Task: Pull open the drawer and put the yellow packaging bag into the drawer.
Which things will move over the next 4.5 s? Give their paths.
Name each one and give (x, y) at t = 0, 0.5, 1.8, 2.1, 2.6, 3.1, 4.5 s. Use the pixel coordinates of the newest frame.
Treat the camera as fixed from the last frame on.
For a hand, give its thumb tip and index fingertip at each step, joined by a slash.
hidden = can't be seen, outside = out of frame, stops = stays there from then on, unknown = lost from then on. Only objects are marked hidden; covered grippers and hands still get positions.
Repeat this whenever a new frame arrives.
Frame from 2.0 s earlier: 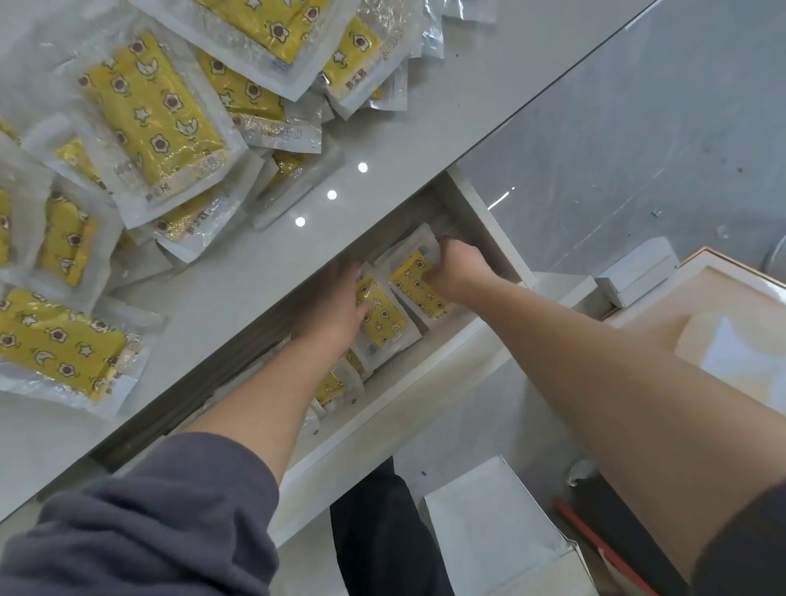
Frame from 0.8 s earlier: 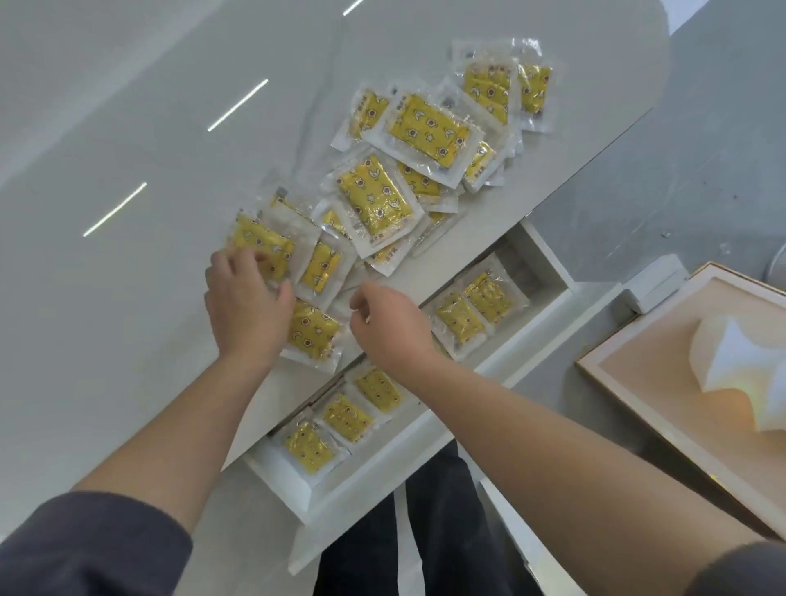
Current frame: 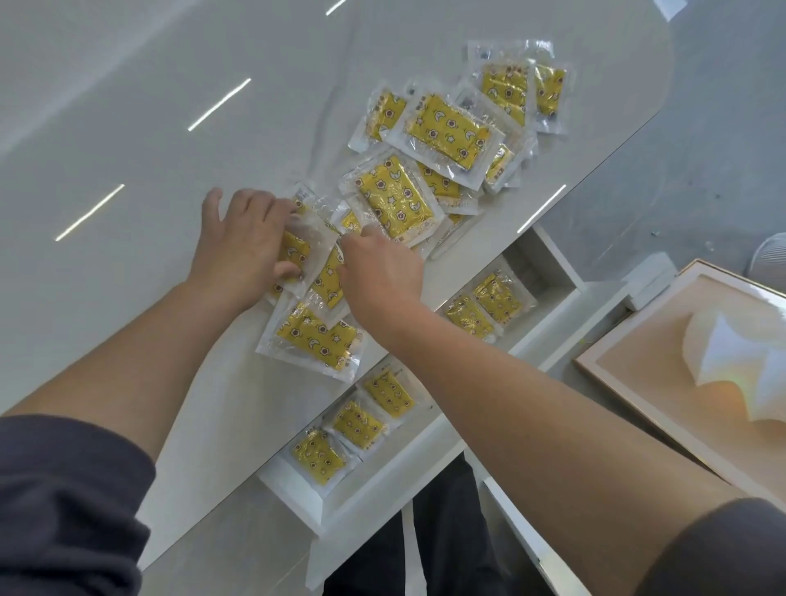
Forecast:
yellow patterned packet: (328, 279) (327, 275) (402, 205) (410, 214) (438, 216) (478, 311) (453, 336)
yellow patterned packet: (448, 129) (448, 129) (438, 139) (427, 149) (507, 133) (530, 265) (514, 264)
yellow patterned packet: (292, 249) (289, 252) (305, 235) stops
left hand: (296, 266)/(284, 208) (307, 271)/(277, 222) (392, 189)/(367, 203) (402, 190)/(383, 205) (442, 190)/(423, 205) (479, 301)/(459, 308) (448, 326)/(411, 346)
right hand: (361, 266)/(354, 256) (336, 276)/(346, 277) (473, 137)/(462, 126) (456, 147)/(443, 135) (522, 142)/(545, 137) (560, 274)/(540, 232) (525, 301)/(499, 272)

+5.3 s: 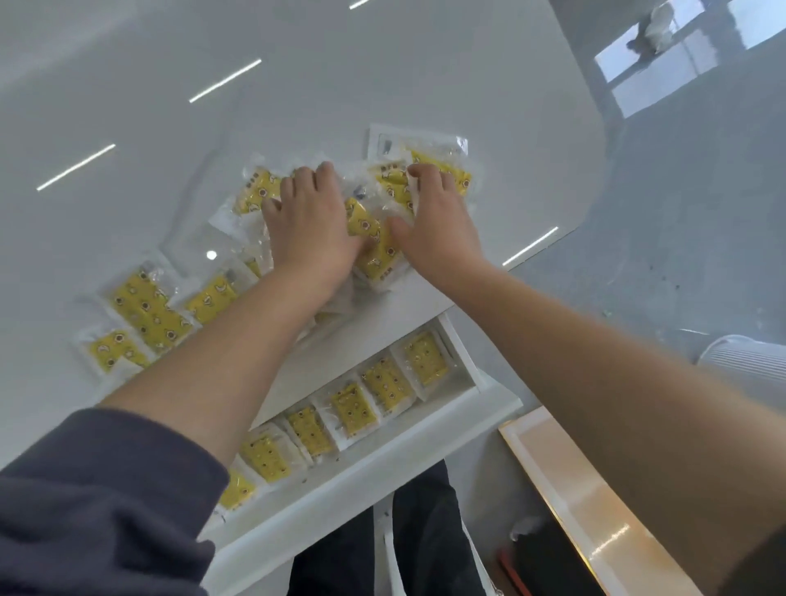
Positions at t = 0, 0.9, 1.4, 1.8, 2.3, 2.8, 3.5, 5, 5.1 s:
yellow patterned packet: (211, 299) (211, 299) (211, 299) (211, 299) (211, 299) (211, 299) (211, 299) (211, 299) (246, 310)
yellow patterned packet: (442, 173) (514, 188) (517, 192) (551, 184) (430, 381) (403, 392) (354, 404) stops
yellow patterned packet: (370, 240) (436, 196) (452, 154) (440, 145) (364, 380) (286, 458) (287, 440) (277, 452) (277, 452)
left hand: (373, 230)/(329, 170) (439, 216)/(436, 145) (466, 158)/(455, 121) (490, 111)/(433, 122) (377, 374)/(377, 360) (288, 450)/(277, 447) (268, 440)/(266, 457) (278, 329)/(215, 279) (277, 327)/(208, 271)
right hand: (393, 211)/(410, 168) (536, 175)/(515, 171) (539, 181)/(510, 184) (575, 182)/(522, 187) (433, 398)/(412, 373) (402, 391)/(409, 379) (363, 398)/(381, 363) (306, 276)/(348, 253) (295, 260)/(354, 233)

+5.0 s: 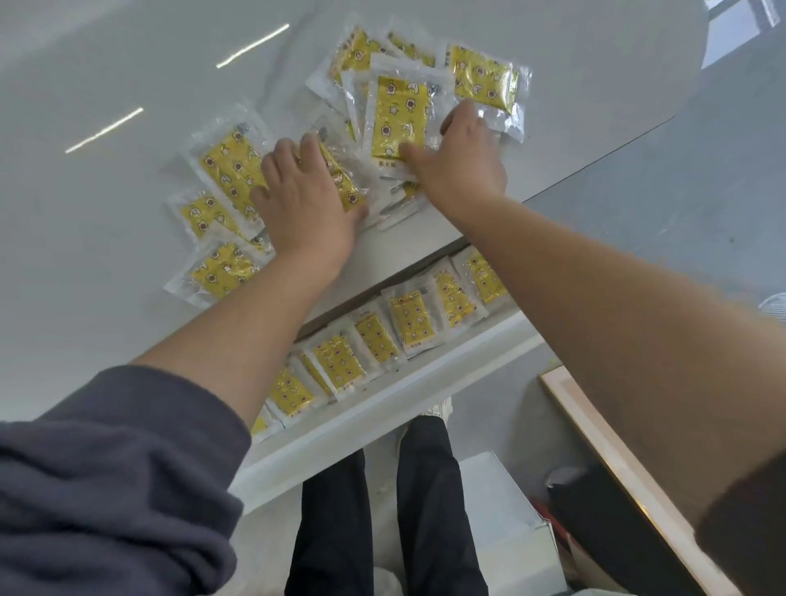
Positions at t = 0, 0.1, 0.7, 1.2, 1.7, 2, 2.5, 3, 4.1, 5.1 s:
yellow patterned packet: (340, 182) (338, 178) (298, 173) (220, 264) (249, 292) (249, 287) (253, 291) (215, 346) (243, 405) (248, 424)
yellow patterned packet: (233, 170) (233, 170) (233, 170) (233, 170) (233, 170) (230, 173) (225, 179) (236, 225) (337, 364) (301, 378)
yellow patterned packet: hidden hidden (397, 109) (322, 229) (306, 223) (231, 168) hidden hidden hidden hidden
left hand: (366, 203)/(309, 143) (365, 202)/(303, 134) (287, 159)/(251, 132) (230, 265)/(232, 230) (229, 295)/(244, 277) (217, 287)/(225, 270) (237, 282)/(242, 262) (208, 355)/(197, 336) (231, 445)/(218, 436) (225, 421)/(232, 366)
right hand: (404, 138)/(443, 121) (393, 121)/(450, 101) (442, 110)/(439, 114) (317, 230)/(323, 229) (301, 212)/(324, 203) (251, 166)/(261, 156) (251, 161)/(238, 158) (236, 232)/(246, 226) (342, 364)/(354, 332) (311, 374)/(296, 338)

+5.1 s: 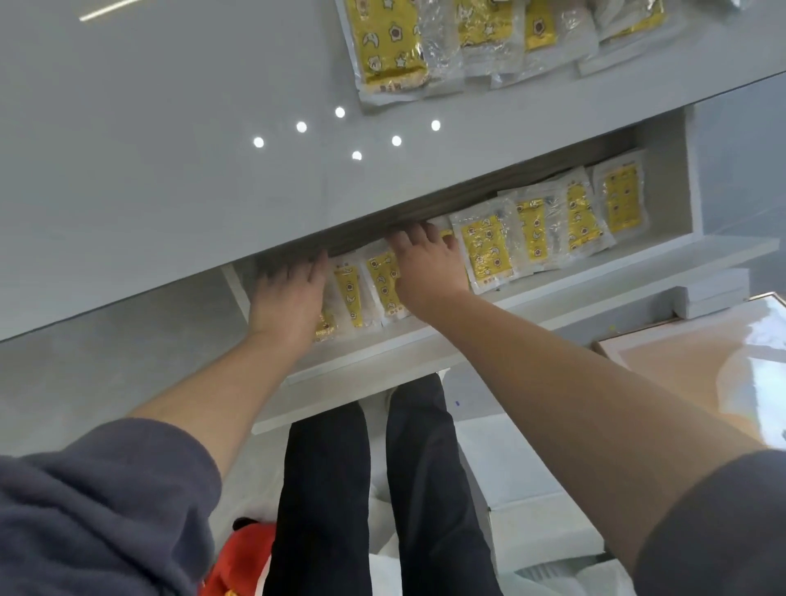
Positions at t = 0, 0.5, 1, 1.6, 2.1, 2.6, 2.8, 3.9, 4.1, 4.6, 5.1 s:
yellow patterned packet: outside outside outside outside outside outside outside (645, 187) (630, 189) (620, 194) (632, 187)
yellow patterned packet: outside outside outside outside outside outside outside (521, 235) (519, 233) (518, 229) (507, 232)
left hand: (297, 309)/(314, 246) (427, 100)/(419, 110) outside outside outside outside outside (534, 220)/(508, 217) (530, 217)/(497, 213) (525, 214)/(491, 213) (511, 219)/(492, 231)
right hand: (406, 273)/(393, 228) (508, 116)/(491, 108) outside outside outside outside outside (655, 187)/(659, 183) (640, 185)/(643, 180) (631, 189)/(634, 183) (669, 189)/(661, 179)

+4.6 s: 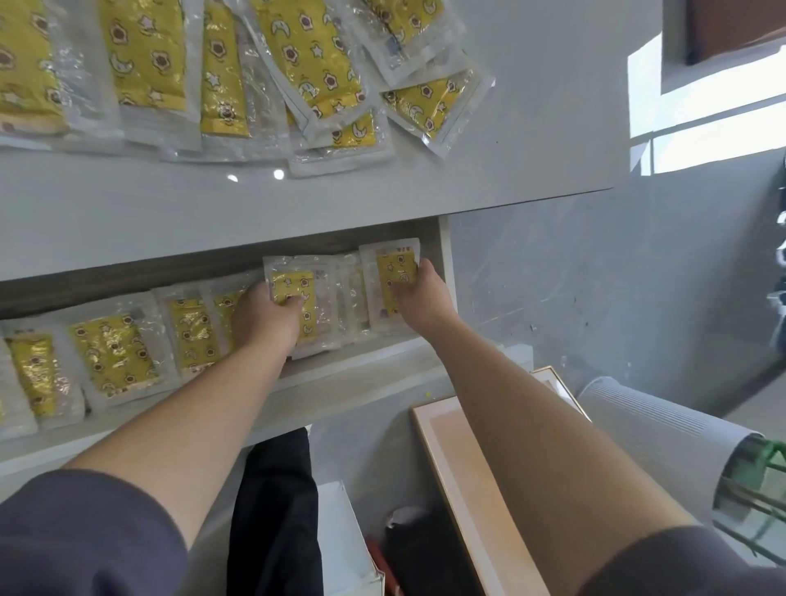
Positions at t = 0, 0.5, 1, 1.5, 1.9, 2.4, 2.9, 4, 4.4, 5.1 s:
yellow patterned packet: (293, 302) (277, 305) (233, 325) (227, 316) (229, 326) (229, 326) (229, 326) (229, 326) hidden hidden
yellow patterned packet: (405, 15) (405, 15) (405, 15) (405, 15) (405, 15) outside (489, 28) (566, 140) (389, 264) (197, 305)
yellow patterned packet: (309, 55) (309, 55) (309, 55) (309, 55) (309, 55) (327, 43) outside outside (170, 360) outside
left hand: (294, 289)/(266, 281) (273, 295)/(256, 303) (214, 323)/(187, 322) (255, 316)/(258, 306) (331, 109)/(319, 88) (342, 69)/outside (371, 35)/outside (516, 9)/outside (219, 288)/(177, 286) (20, 362)/(19, 335)
right hand: (397, 279)/(404, 273) (425, 286)/(425, 274) (430, 299)/(438, 263) (384, 290)/(384, 257) (427, 93)/(437, 65) (395, 10)/outside (473, 42)/(489, 45) (551, 151)/(529, 152) (383, 302)/(376, 293) (179, 324)/(208, 314)

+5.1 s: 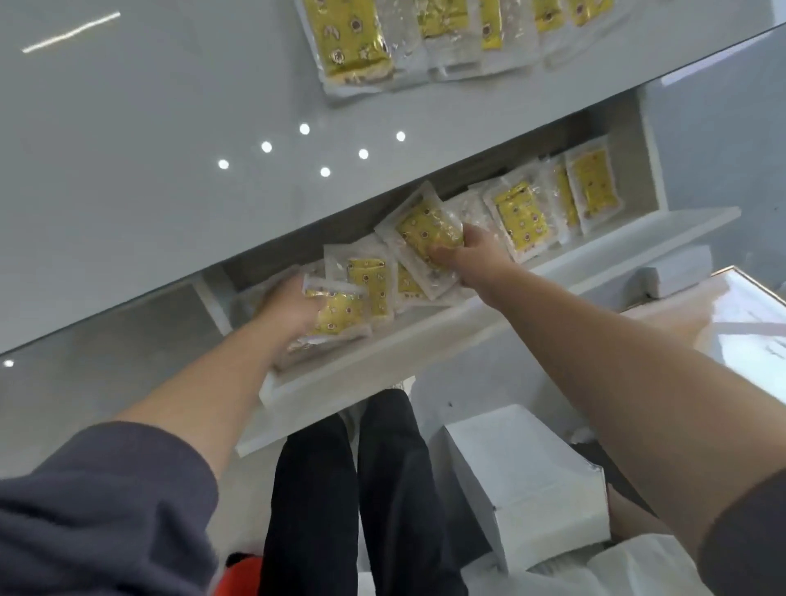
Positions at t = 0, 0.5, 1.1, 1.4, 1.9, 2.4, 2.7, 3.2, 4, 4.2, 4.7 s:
yellow patterned packet: (429, 230) (407, 246) (401, 258) (346, 298) (345, 308) (345, 308) (345, 308) (345, 308) (345, 308) hidden hidden
yellow patterned packet: (334, 312) (296, 332) (297, 338) (290, 333) (290, 333) (290, 333) (290, 333) (290, 333) (290, 333) (290, 333) hidden
yellow patterned packet: (348, 37) (348, 37) (348, 37) (348, 37) (348, 37) (348, 37) (372, 8) (398, 53) (365, 115) (342, 235) (357, 296)
yellow patterned packet: (443, 15) (443, 15) (443, 15) (443, 15) (443, 15) (443, 15) (443, 15) (443, 15) (434, 55) (413, 187) (401, 261)
yellow patterned packet: (491, 22) (491, 22) (491, 22) (491, 22) (491, 22) (491, 22) outside outside (492, 53) (489, 171) (440, 247)
left hand: (323, 295)/(309, 280) (300, 300)/(305, 273) (320, 256)/(321, 259) (274, 245)/(278, 233) (348, 276)/(364, 274) (387, 27)/outside outside (434, 1)/(398, 2) (401, 61)/(370, 55) (385, 194)/(346, 175) (375, 276)/(351, 257)
right hand: (427, 244)/(436, 237) (414, 257)/(430, 237) (421, 266)/(429, 265) (374, 303)/(381, 303) (435, 242)/(426, 248) (465, 8)/outside (442, 1)/outside outside outside (515, 104)/(508, 123) (448, 213)/(461, 205)

